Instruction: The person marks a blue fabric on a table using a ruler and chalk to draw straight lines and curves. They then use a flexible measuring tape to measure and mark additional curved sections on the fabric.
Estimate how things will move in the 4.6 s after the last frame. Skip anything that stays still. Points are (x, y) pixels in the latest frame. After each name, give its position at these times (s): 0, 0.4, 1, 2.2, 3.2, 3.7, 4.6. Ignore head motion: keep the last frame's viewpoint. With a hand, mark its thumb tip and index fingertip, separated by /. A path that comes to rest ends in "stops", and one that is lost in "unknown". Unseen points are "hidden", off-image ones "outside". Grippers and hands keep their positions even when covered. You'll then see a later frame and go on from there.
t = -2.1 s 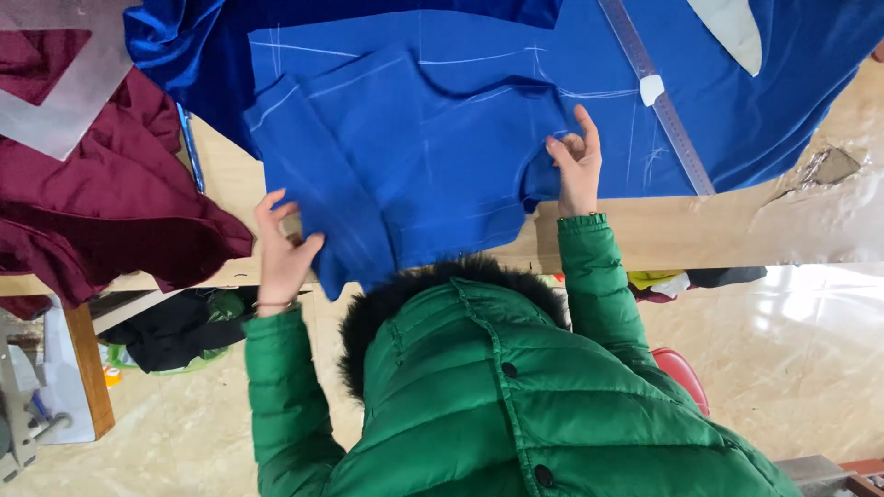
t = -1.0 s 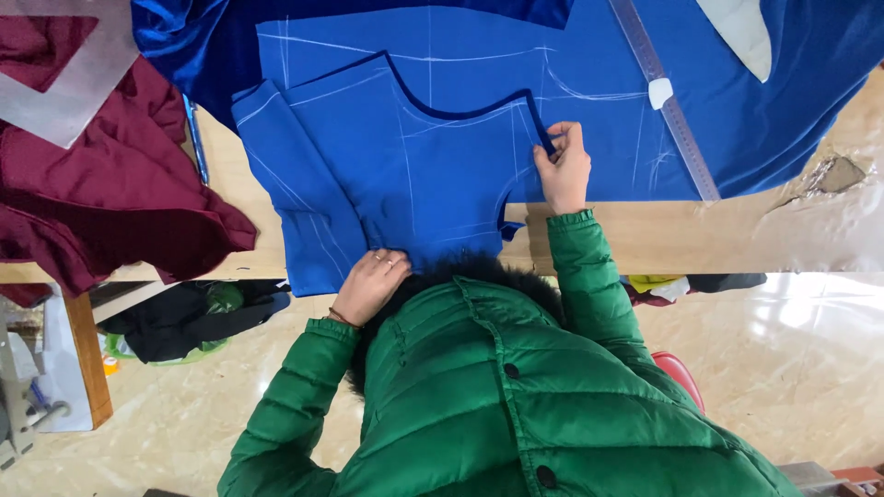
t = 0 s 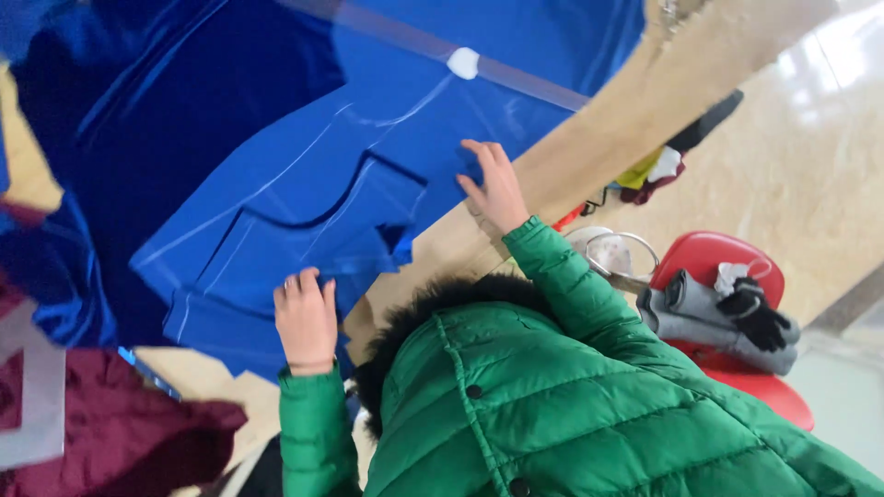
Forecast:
large chalk-marked blue fabric: (387, 97) (387, 97) (387, 97) (401, 88) (372, 82) (356, 79) (356, 79)
left hand: (334, 285)/(314, 274) (431, 265)/(406, 237) (433, 280)/(428, 264) (432, 280)/(409, 267) (434, 274)/(414, 265) (414, 319)/(404, 312) (248, 484)/(233, 489)
right hand: (459, 175)/(462, 141) (506, 160)/(515, 127) outside outside unknown

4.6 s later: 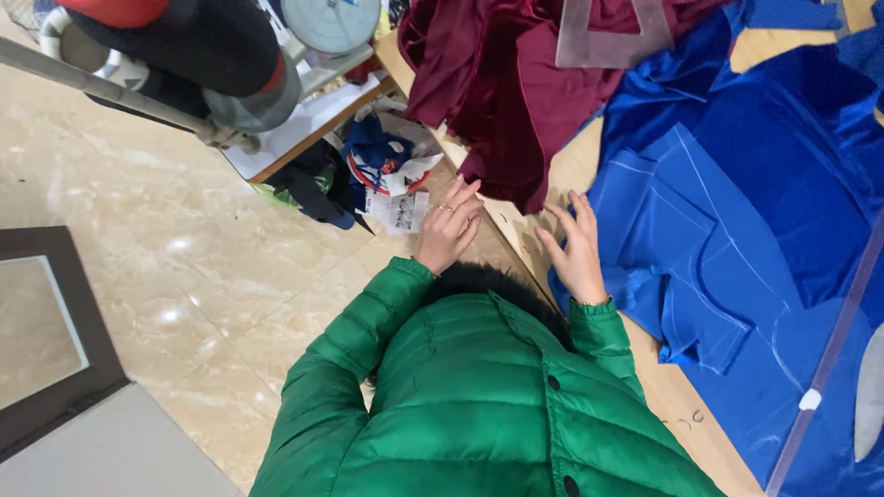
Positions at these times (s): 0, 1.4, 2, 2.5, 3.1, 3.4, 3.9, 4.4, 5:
left hand: (480, 215)/(485, 203) (642, 428)/(659, 431) outside (633, 453)/(680, 470) (643, 431)/(674, 462) (648, 436)/(677, 465) (622, 430)/(667, 454) (689, 495)/outside outside
right hand: (539, 230)/(548, 205) (611, 403)/(630, 404) (549, 488)/(565, 493) outside outside outside outside outside outside

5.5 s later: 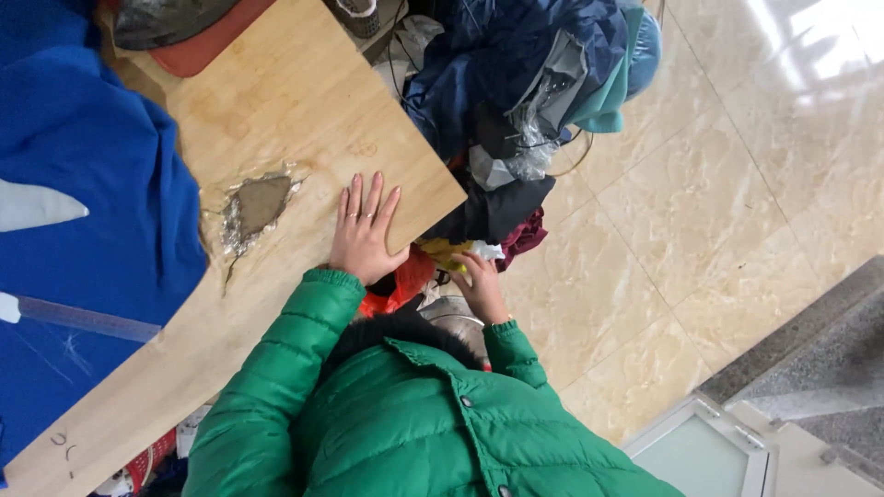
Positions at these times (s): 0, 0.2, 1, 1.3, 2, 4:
large chalk-marked blue fabric: (76, 262) (76, 262) (76, 262) (76, 262) (76, 262) (10, 311)
left hand: (406, 245)/(400, 187) (406, 245)/(401, 185) (413, 241)/(404, 185) (353, 249)/(349, 220) (46, 401)/(25, 386) (155, 313)/(79, 296)
right hand: (449, 271)/(450, 253) (449, 270)/(450, 252) (396, 286)/(394, 272) (289, 352)/(285, 338) (113, 473)/(109, 449) outside

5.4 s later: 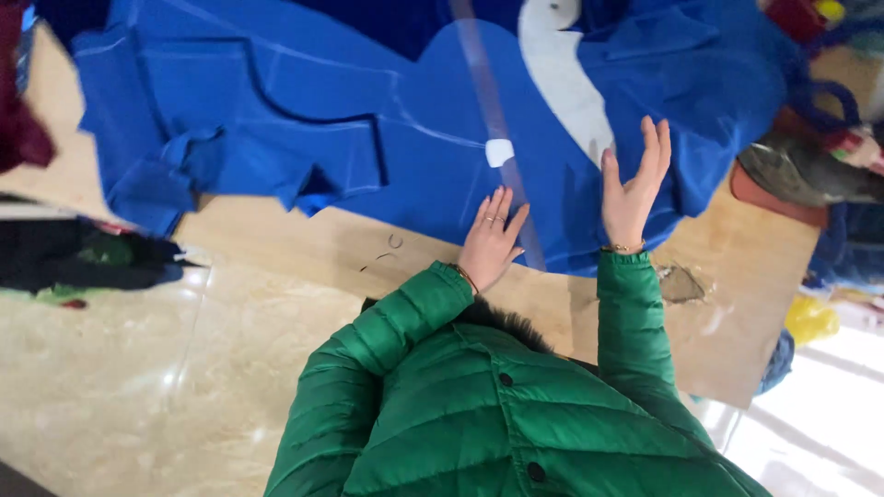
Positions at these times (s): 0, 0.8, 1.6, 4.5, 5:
left hand: (520, 249)/(526, 203) (190, 283)/(153, 260) (42, 204)/outside outside outside
right hand: (609, 151)/(648, 118) (117, 183)/(84, 146) (30, 57)/(26, 57) outside outside

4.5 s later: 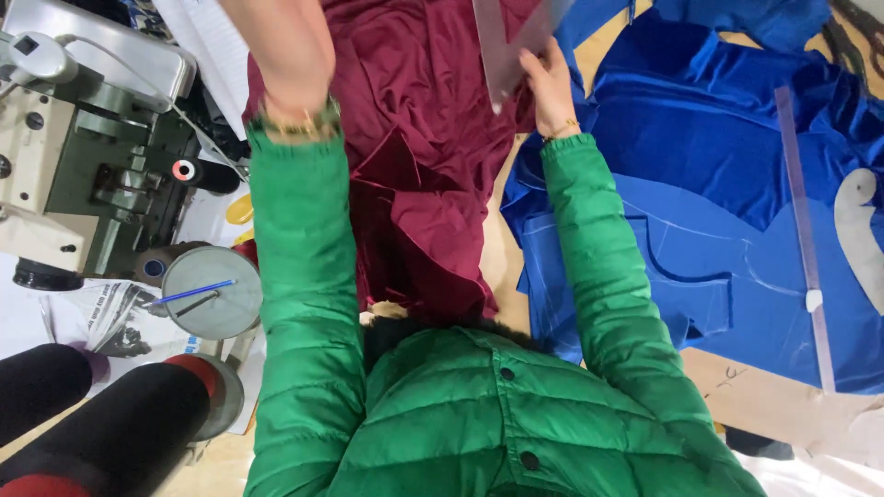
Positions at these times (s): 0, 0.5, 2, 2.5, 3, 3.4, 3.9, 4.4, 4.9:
white measuring tape: hidden (518, 210) (814, 314) (874, 334) outside (880, 339) outside outside outside
long clear straight ruler: (804, 235) (804, 235) (804, 235) (804, 235) (804, 235) (804, 235) (841, 313) (861, 304) (881, 310)
white tailor's chalk: (814, 300) (814, 300) (814, 300) (814, 300) (814, 300) (814, 300) (814, 300) (843, 292) (872, 292)
translucent set square: (514, 41) (517, 89) (517, 89) (517, 89) (517, 89) hidden hidden hidden hidden
left hand: (400, 3)/(401, 5) (559, 281)/(549, 252) (681, 271)/(672, 263) (659, 364)/(690, 347) (678, 364)/(705, 334) (724, 337)/(722, 313) (804, 254)/(799, 254) (755, 352)/(761, 338) (732, 369)/(741, 355)
right hand: (526, 52)/(540, 39) (597, 205)/(564, 202) outside (751, 324)/(754, 307) (765, 340)/(767, 331) (860, 385)/(853, 376) (838, 364)/(847, 353) (843, 327)/(859, 312) (815, 377)/(827, 367)

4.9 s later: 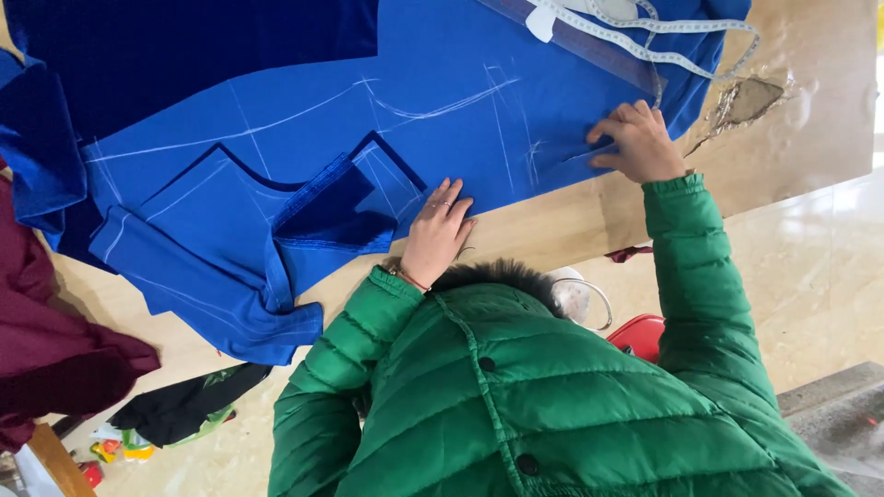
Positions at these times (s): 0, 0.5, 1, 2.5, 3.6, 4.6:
white measuring tape: (656, 55) (592, 54) (577, 106) (584, 98) stops
left hand: (473, 219)/(470, 199) (456, 131)/(453, 122) (390, 104)/(394, 115) (376, 105)/(370, 102) stops
right hand: (588, 160)/(591, 140) (472, 125)/(465, 119) (591, 98)/(596, 93) (390, 115)/(392, 120) (423, 119)/(426, 123) (421, 120)/(426, 126)

